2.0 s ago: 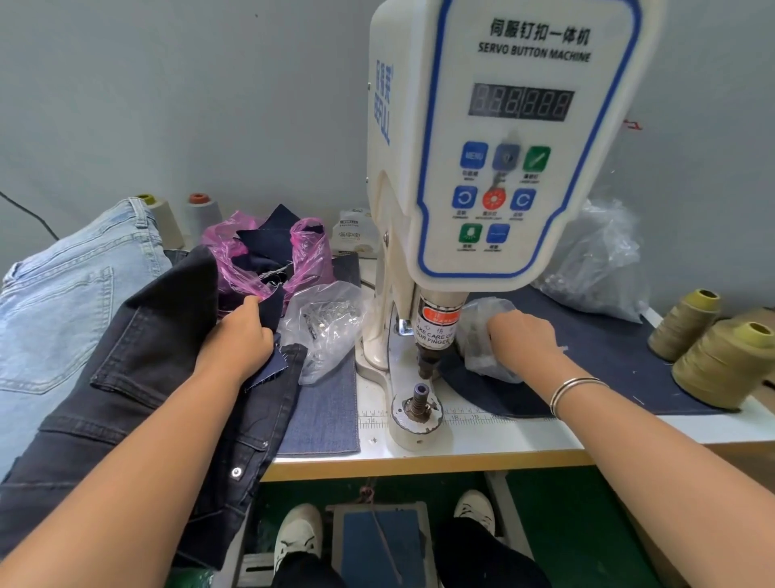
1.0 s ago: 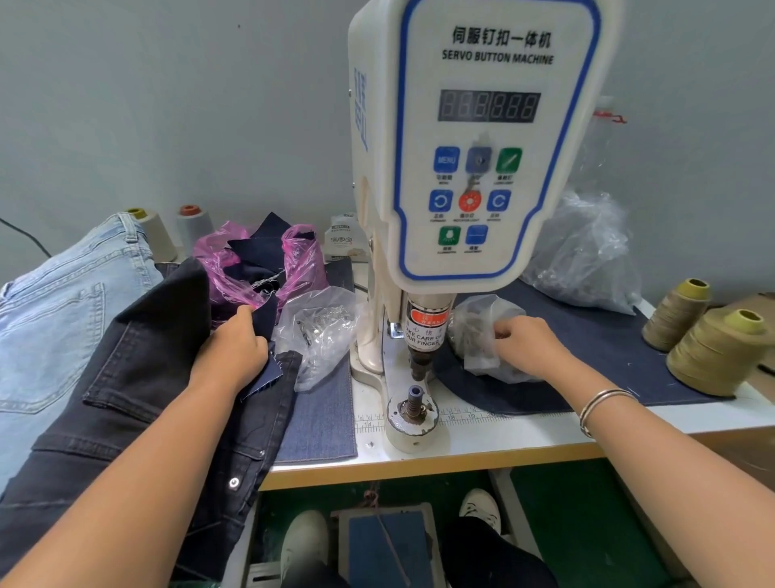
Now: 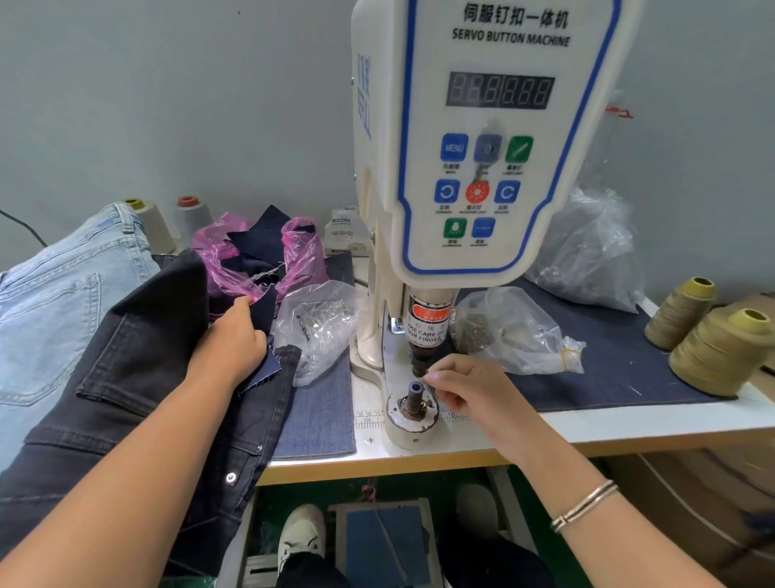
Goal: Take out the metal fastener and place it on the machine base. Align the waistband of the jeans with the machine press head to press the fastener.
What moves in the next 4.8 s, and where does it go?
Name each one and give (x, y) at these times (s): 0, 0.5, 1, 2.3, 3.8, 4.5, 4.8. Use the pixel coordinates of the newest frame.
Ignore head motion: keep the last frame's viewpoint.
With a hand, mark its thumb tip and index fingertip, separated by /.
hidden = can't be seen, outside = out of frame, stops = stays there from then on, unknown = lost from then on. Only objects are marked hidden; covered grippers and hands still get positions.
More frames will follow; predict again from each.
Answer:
black denim jeans: (131, 394) (131, 394) (131, 394) (131, 394) (1, 378) (116, 486) (159, 453)
navy frayed fabric strip: (265, 333) (265, 333) (266, 333) (296, 355) (314, 332) (218, 408) (173, 346)
left hand: (250, 330)/(250, 306) (250, 332)/(248, 310) (249, 332)/(248, 311) (274, 338)/(287, 311) (43, 163)/(144, 208) (174, 381)/(191, 392) (106, 317)/(78, 328)
right hand: (421, 378)/(420, 388) (413, 382)/(413, 393) (411, 378)/(414, 391) (295, 375)/(292, 365) (308, 311)/(240, 261) (178, 376)/(124, 351) (198, 335)/(220, 345)

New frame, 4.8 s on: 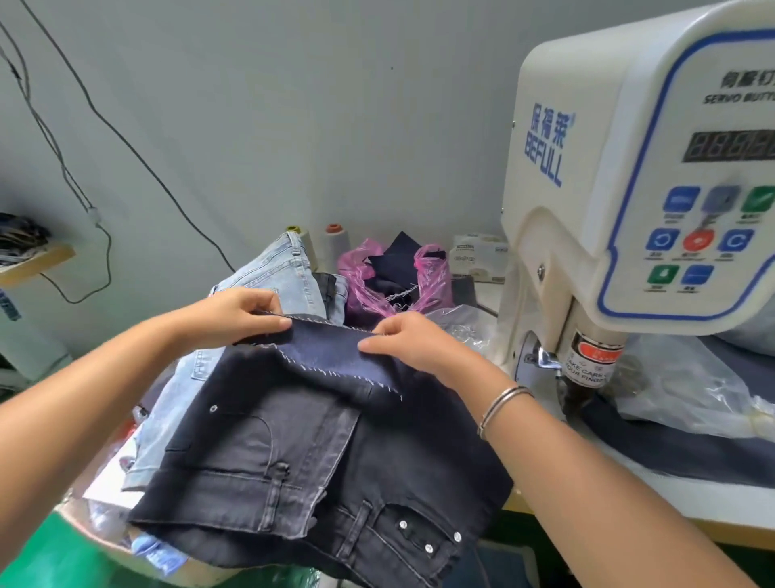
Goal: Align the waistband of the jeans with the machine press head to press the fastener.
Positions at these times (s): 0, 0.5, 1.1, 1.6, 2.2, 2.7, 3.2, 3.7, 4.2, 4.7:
black denim jeans: (321, 443) (319, 443) (367, 498) (606, 584) outside outside (636, 572) (617, 550) (608, 544) (604, 547)
navy frayed fabric strip: (337, 353) (323, 354) (380, 416) (619, 493) (652, 503) (640, 490) (621, 461) (617, 433) (610, 428) (604, 427)
left hand: (290, 323)/(273, 331) (276, 328)/(256, 315) (327, 387)/(341, 359) (496, 457)/(497, 446) (568, 502)/(541, 458) (533, 474)/(514, 467) (529, 466)/(508, 442) (537, 429)/(532, 431) (536, 424)/(556, 424) (532, 424)/(540, 417)
right hand: (356, 346)/(375, 357) (342, 358)/(353, 352) (420, 406)/(412, 415) (680, 480)/(654, 468) (708, 487)/(684, 466) (712, 498)/(690, 482) (679, 452)/(660, 446) (667, 423)/(652, 417) stops

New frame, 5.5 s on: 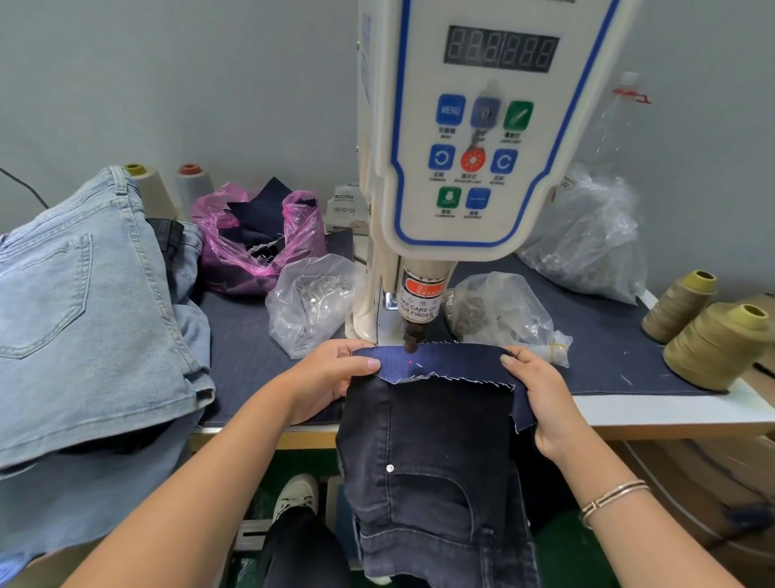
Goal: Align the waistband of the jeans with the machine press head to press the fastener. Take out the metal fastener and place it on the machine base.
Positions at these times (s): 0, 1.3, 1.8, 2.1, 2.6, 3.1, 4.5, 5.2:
black denim jeans: (436, 461) (429, 472) (438, 514) (427, 518) (410, 524) (343, 484) (330, 466) (328, 463)
navy frayed fabric strip: (448, 364) (448, 378) (422, 435) (408, 430) (361, 450) (283, 383) stops
small brass fastener: hidden (394, 379) hidden hidden hidden (194, 407) hidden hidden
left hand: (380, 367)/(398, 354) (367, 384)/(362, 373) (415, 414)/(391, 428) (412, 401)/(387, 412) (408, 420)/(373, 420) (331, 353)/(298, 358) (333, 364)/(309, 379) (332, 364)/(307, 378)
right hand: (498, 359)/(486, 352) (489, 365)/(486, 364) (441, 398)/(443, 406) (452, 460)/(444, 436) (411, 442)/(403, 400) (521, 299)/(519, 309) (489, 313)/(488, 309) (481, 316)/(493, 317)

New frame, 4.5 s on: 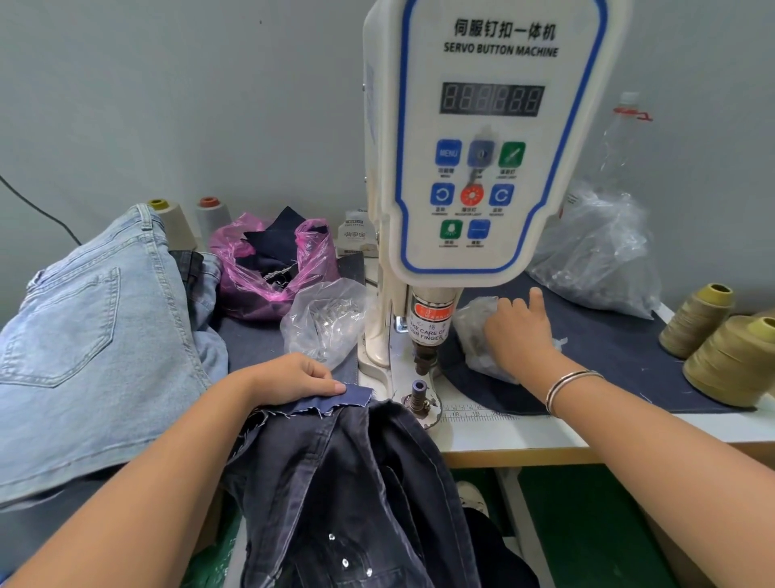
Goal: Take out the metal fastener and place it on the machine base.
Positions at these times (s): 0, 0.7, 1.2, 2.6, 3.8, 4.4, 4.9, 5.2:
black denim jeans: (345, 491) (344, 488) (345, 488) (344, 497) (326, 489) stops
left hand: (347, 387)/(323, 403) (346, 387)/(321, 402) (345, 387)/(320, 401) (346, 386)/(323, 401) (336, 381)/(289, 327) (328, 381)/(314, 319) stops
right hand: (501, 332)/(499, 328) (492, 335)/(505, 335) (500, 338)/(504, 344) (425, 378)/(414, 382) (335, 329)/(330, 326) (310, 319)/(307, 312) (314, 322)/(312, 315) (309, 318)/(311, 316)

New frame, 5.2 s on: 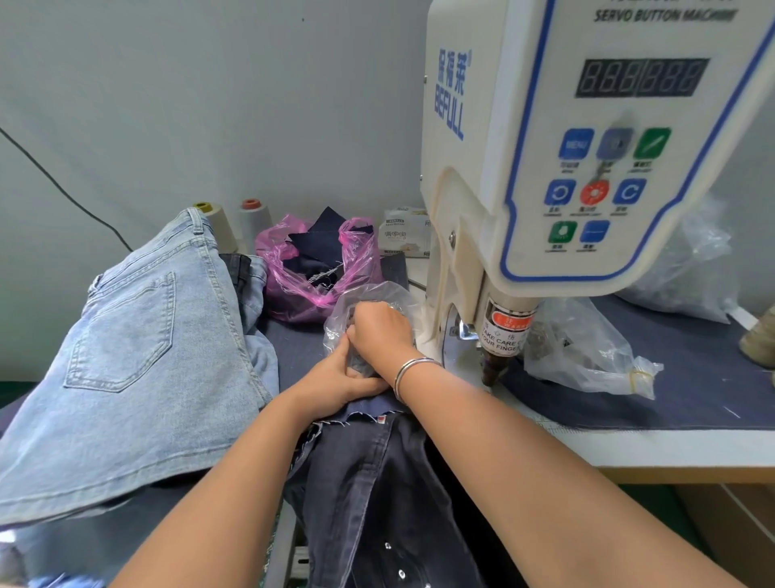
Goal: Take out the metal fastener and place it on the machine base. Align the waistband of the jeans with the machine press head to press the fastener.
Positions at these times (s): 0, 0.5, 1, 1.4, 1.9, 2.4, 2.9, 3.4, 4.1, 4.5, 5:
black denim jeans: (381, 497) (378, 496) (380, 499) (378, 497) (404, 510) (404, 514) (432, 560) outside (498, 556) (499, 526) (493, 522)
navy frayed fabric strip: (357, 409) (356, 406) (357, 406) (356, 407) (364, 404) (364, 403) (391, 457) (413, 474) (450, 454) (446, 420) (447, 421)
small brass fastener: hidden hidden hidden hidden hidden hidden hidden hidden (349, 474) (362, 460) (368, 463)
small silver fastener: hidden (350, 330) (352, 332) (353, 335) (484, 388) (478, 389) (485, 395) (492, 401) (492, 401) hidden hidden
left hand: (382, 385)/(366, 321) (384, 382)/(357, 320) (384, 383)/(371, 324) (387, 385)/(384, 340) (385, 379)/(365, 332) (385, 380)/(368, 334) (434, 422)/(454, 359) (446, 416)/(466, 392) (462, 429)/(421, 431) (449, 395)/(442, 415) (459, 393)/(452, 409)
right hand: (357, 321)/(358, 319) (353, 327)/(347, 333) (355, 329)/(353, 328) (355, 335)/(355, 340) (483, 390)/(491, 394) (484, 396)/(475, 384) (449, 427)/(441, 384) (452, 475)/(448, 465) (514, 430)/(494, 429) (497, 388)/(483, 400) (498, 388)/(487, 403)

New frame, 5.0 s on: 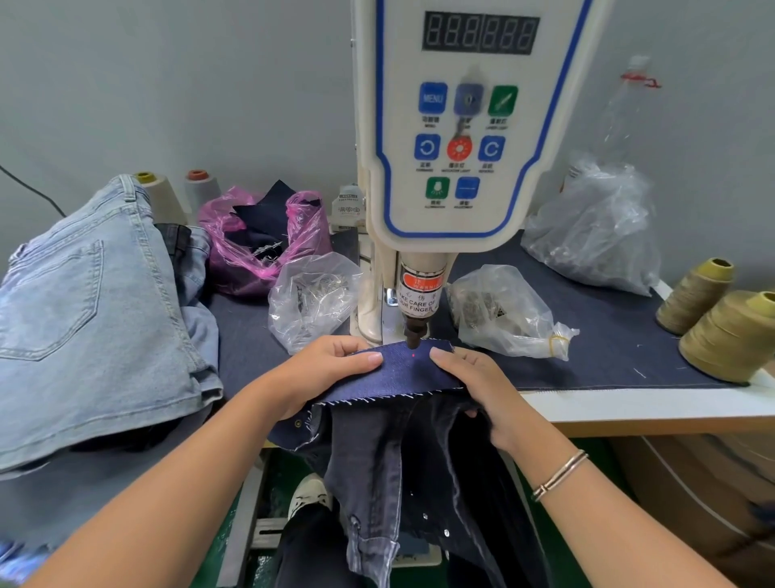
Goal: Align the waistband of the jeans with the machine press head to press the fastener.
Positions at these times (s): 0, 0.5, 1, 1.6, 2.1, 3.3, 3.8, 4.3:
black denim jeans: (412, 473) (413, 473) (412, 473) (417, 472) (416, 472) (394, 483) (378, 482) (353, 463)
navy frayed fabric strip: (375, 383) (377, 382) (379, 379) (381, 380) (380, 381) (350, 391) (284, 410) (199, 456)
small brass fastener: (297, 423) (300, 422) (303, 422) (307, 423) (306, 422) (277, 428) (216, 443) hidden
small brass fastener: hidden hidden hidden hidden (410, 358) (386, 367) hidden hidden
left hand: (387, 357)/(380, 372) (384, 358)/(381, 372) (382, 358)/(378, 374) (381, 361)/(374, 374) (383, 364)/(373, 374) (378, 373)/(387, 375) (332, 368)/(351, 345) (314, 368)/(287, 386)
right hand: (425, 352)/(414, 367) (432, 353)/(414, 358) (438, 350)/(423, 357) (441, 350)/(426, 357) (440, 351)/(432, 362) (447, 491)/(443, 463) (397, 414)/(372, 423) (427, 433)/(446, 447)

